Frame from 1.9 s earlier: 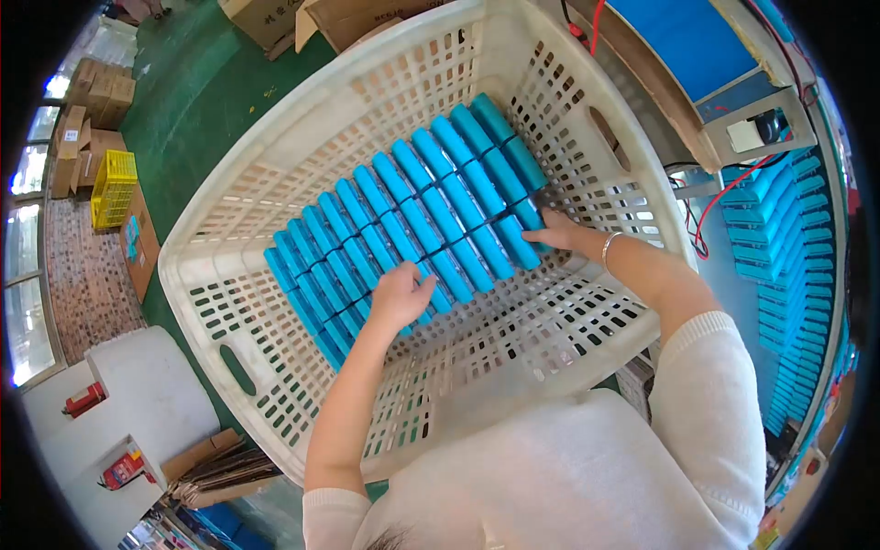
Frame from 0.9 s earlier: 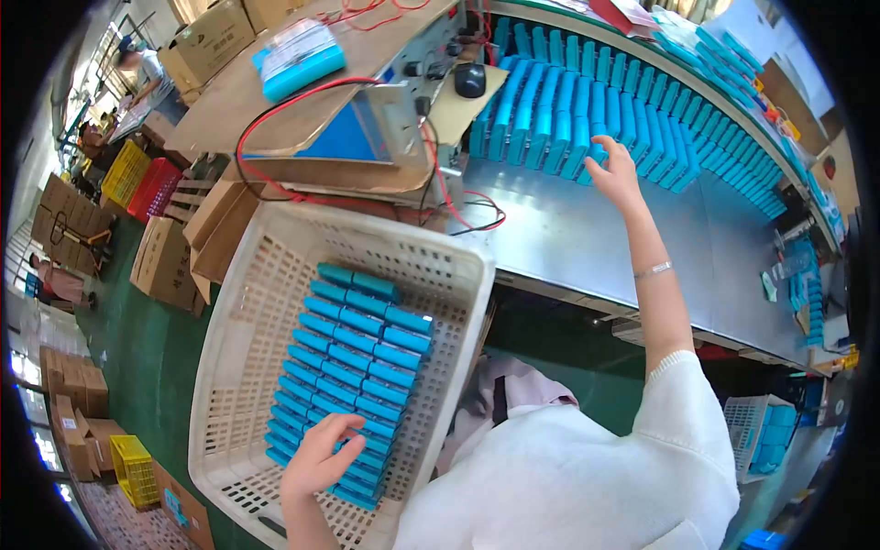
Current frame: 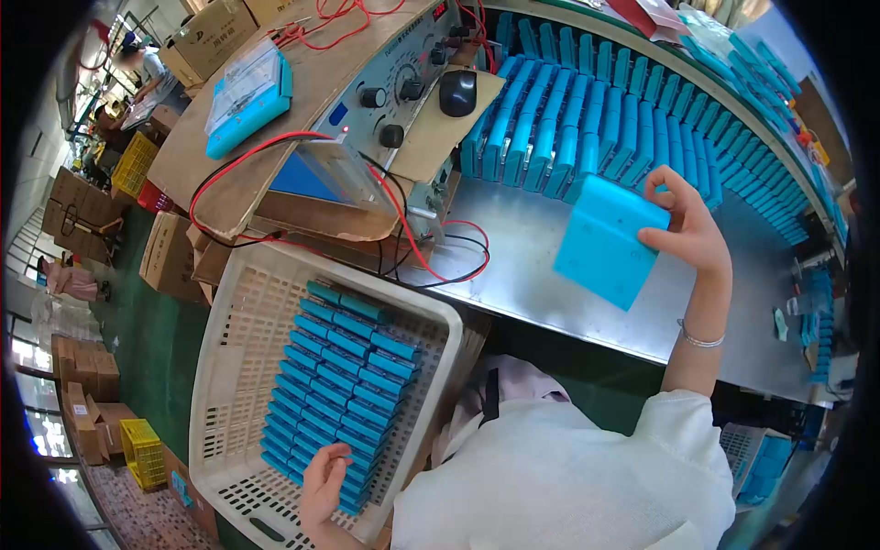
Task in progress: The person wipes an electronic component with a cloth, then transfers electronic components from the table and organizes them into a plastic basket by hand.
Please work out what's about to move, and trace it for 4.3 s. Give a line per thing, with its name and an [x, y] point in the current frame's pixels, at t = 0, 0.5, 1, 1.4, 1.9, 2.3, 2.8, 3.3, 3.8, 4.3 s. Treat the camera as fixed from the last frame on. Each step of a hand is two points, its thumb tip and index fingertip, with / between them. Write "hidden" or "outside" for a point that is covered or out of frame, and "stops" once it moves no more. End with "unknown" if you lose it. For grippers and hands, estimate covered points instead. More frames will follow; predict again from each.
blue plastic meter: [610, 242] [355, 367] [396, 328] [390, 346] stops
blue plastic meter: hidden hidden hidden hidden hidden [611, 161] [620, 134] [643, 171] [380, 373] [358, 513]
blue plastic meter: hidden hidden hidden hidden hidden [729, 174] [715, 176] [725, 217] [600, 221] [359, 489]
left hand: [343, 459]/[347, 448] [322, 487]/[312, 472] [301, 490]/[286, 480] [314, 490]/[302, 478] [338, 491]/[324, 477] [400, 425]/[392, 404] [586, 166]/[605, 156] [620, 184]/[623, 178] [380, 395]/[358, 354] [361, 513]/[351, 502]
right hand: [645, 236]/[652, 203] [364, 373]/[351, 343] [405, 332]/[391, 304] [412, 380]/[417, 372] [382, 392]/[385, 386] [580, 249]/[567, 231] [708, 177]/[719, 169] [729, 221]/[746, 222] [646, 235]/[652, 189] [375, 480]/[355, 476]

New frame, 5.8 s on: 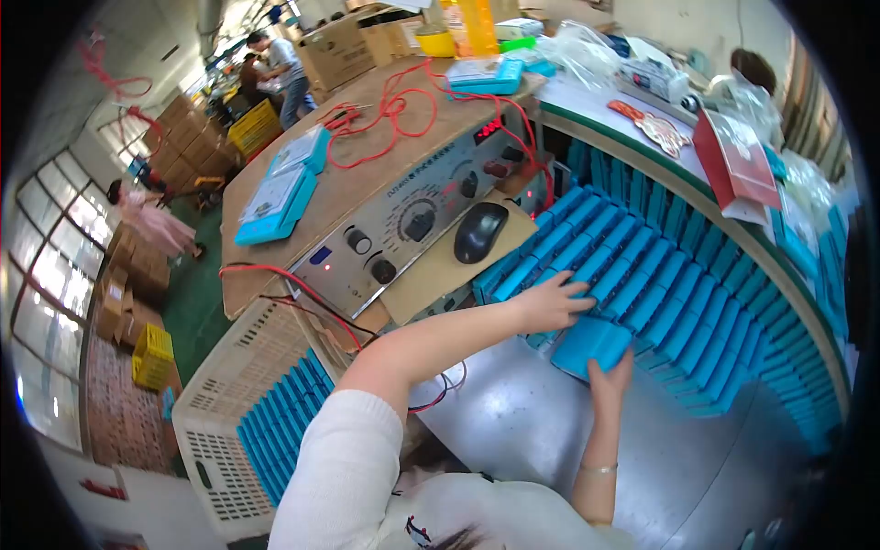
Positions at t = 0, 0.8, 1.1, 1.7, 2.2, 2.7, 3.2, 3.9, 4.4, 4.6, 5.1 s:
blue plastic meter: [561, 305] [262, 419] [317, 477] [343, 482] hidden hidden hidden [353, 472] stops
blue plastic meter: [591, 348] [366, 394] [325, 453] [374, 464] hidden hidden hidden hidden hidden [371, 459] [371, 459]
blue plastic meter: hidden hidden hidden hidden [462, 366] [531, 311] [524, 407] [324, 432] [399, 440] [383, 444] hidden
blue plastic meter: hidden hidden hidden hidden [633, 498] [733, 388] [763, 426] [596, 458] outside [703, 540] [736, 414]
left hand: [562, 322]/[571, 319] [241, 432]/[241, 416] [306, 482]/[304, 469] [329, 500]/[333, 486] [347, 470]/[362, 471] [526, 304]/[550, 304] [528, 403]/[516, 371] [323, 433]/[317, 425] [383, 451]/[386, 442] [369, 455]/[367, 447] [557, 425]/[555, 419]
right hand: [591, 360]/[622, 339] [336, 446]/[335, 394] [310, 459]/[292, 447] [354, 473]/[347, 470] [396, 452]/[379, 434] [724, 391]/[745, 383] [750, 439]/[768, 443] [472, 537]/[491, 538] outside outside [742, 417]/[756, 419]

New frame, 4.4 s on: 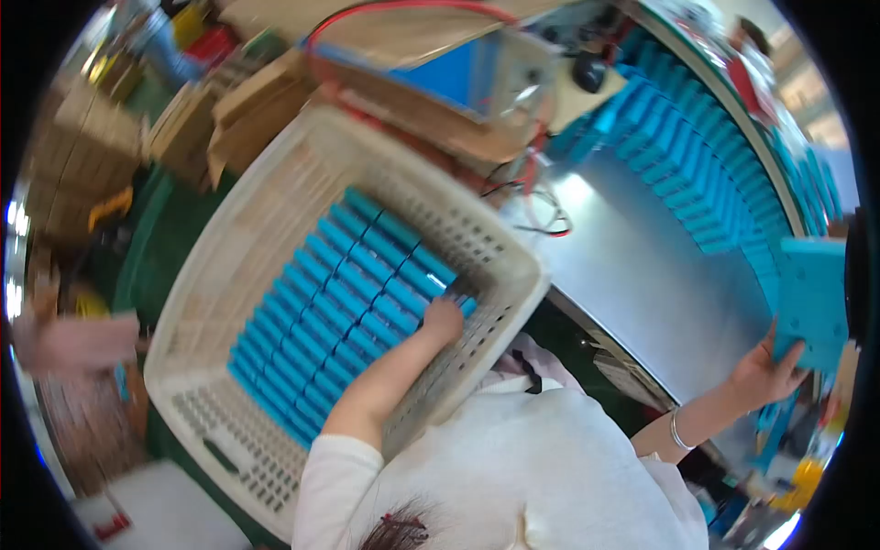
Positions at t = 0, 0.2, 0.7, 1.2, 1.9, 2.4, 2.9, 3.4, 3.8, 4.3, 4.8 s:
blue plastic meter: [463, 308] [460, 312] hidden hidden hidden hidden hidden [384, 487] hidden hidden hidden
blue plastic meter: [811, 302] [799, 305] [744, 266] [753, 231] [753, 231] hidden hidden hidden hidden hidden hidden
row of eight blue meters: hidden [673, 190] [673, 190] [686, 204] [687, 202] [759, 193] hidden [170, 301] [251, 322] stops
left hand: [453, 324]/[450, 313] [458, 328]/[442, 322] [693, 233]/[685, 231] [705, 193]/[698, 167] [702, 194]/[689, 176] [777, 195]/[774, 169] unknown
right hand: [799, 347]/[812, 337] [797, 340]/[804, 338] [752, 266]/[758, 272] [736, 236]/[745, 231] [722, 225]/[727, 231] [783, 240]/[798, 248] unknown

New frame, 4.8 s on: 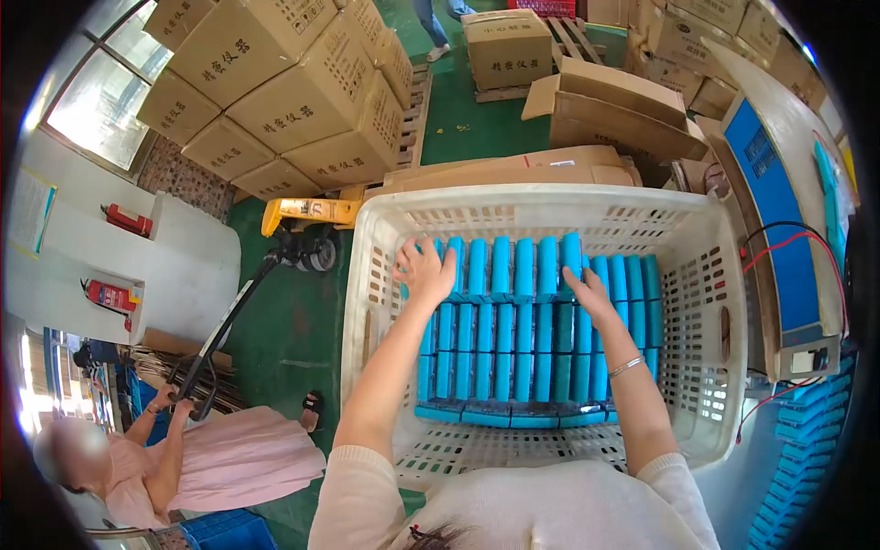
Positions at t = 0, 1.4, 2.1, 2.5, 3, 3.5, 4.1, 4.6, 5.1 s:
row of seven blue meters: hidden hidden hidden hidden hidden hidden hidden [532, 389] [488, 328]
left hand: [451, 252]/[432, 240] outside/[689, 531] unknown
right hand: [565, 268]/[575, 269] [713, 540]/[722, 516] unknown

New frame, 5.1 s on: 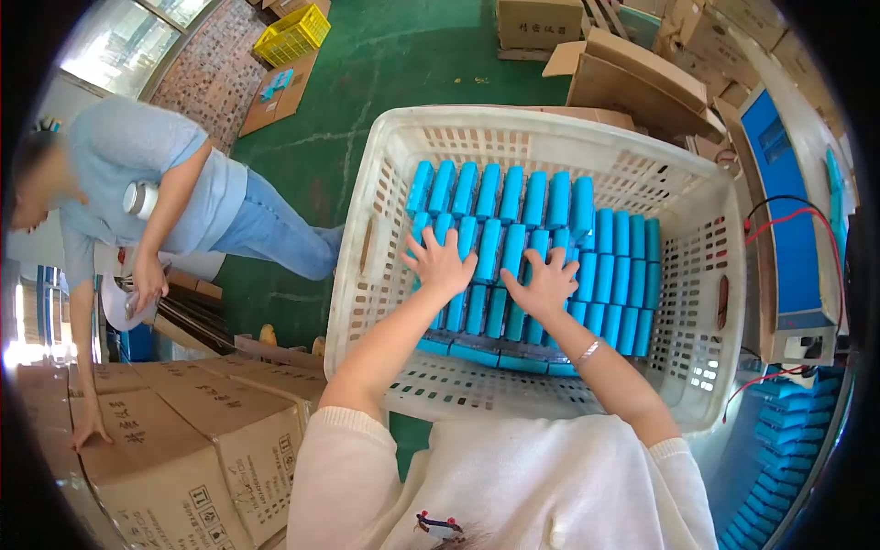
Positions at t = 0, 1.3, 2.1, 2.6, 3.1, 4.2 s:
row of eight blue meters: [500, 195] [523, 201] [522, 198] [501, 196] stops
left hand: [470, 256]/[449, 234] [530, 276]/[517, 233] [531, 276]/[516, 234] [533, 277]/[514, 234] [539, 273]/[520, 234] [696, 485]/[700, 474]
right hand: [505, 281]/[531, 261] [643, 243]/[667, 243] [599, 221]/[622, 215] [580, 225]/[586, 212] [560, 274]/[559, 265] [693, 511]/[705, 489]

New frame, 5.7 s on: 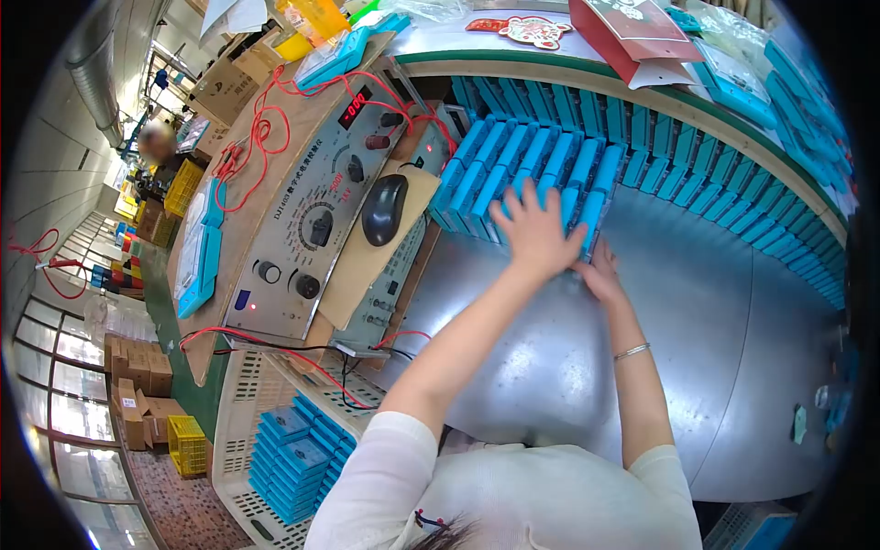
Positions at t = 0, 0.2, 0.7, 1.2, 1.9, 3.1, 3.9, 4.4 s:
small bunch of blue meters: [516, 220] [516, 220] [519, 213] [553, 250] [292, 454] [283, 398] hidden hidden
pair of blue meters: [580, 227] [574, 226] [578, 219] [638, 276] [456, 405] [266, 381] hidden hidden
left hand: [578, 230]/[551, 190] [535, 218]/[516, 188] [550, 217]/[527, 197] [551, 268]/[535, 249] [249, 498]/[263, 475] [271, 392]/[259, 389] [348, 500]/[369, 487] [556, 231]/[541, 203]
right hand: [568, 259]/[596, 234] [561, 239]/[604, 203] [547, 238]/[583, 211] [653, 285]/[658, 270] [489, 485]/[459, 410] [284, 383]/[279, 364] [432, 516]/[421, 496] [644, 321]/[659, 302]

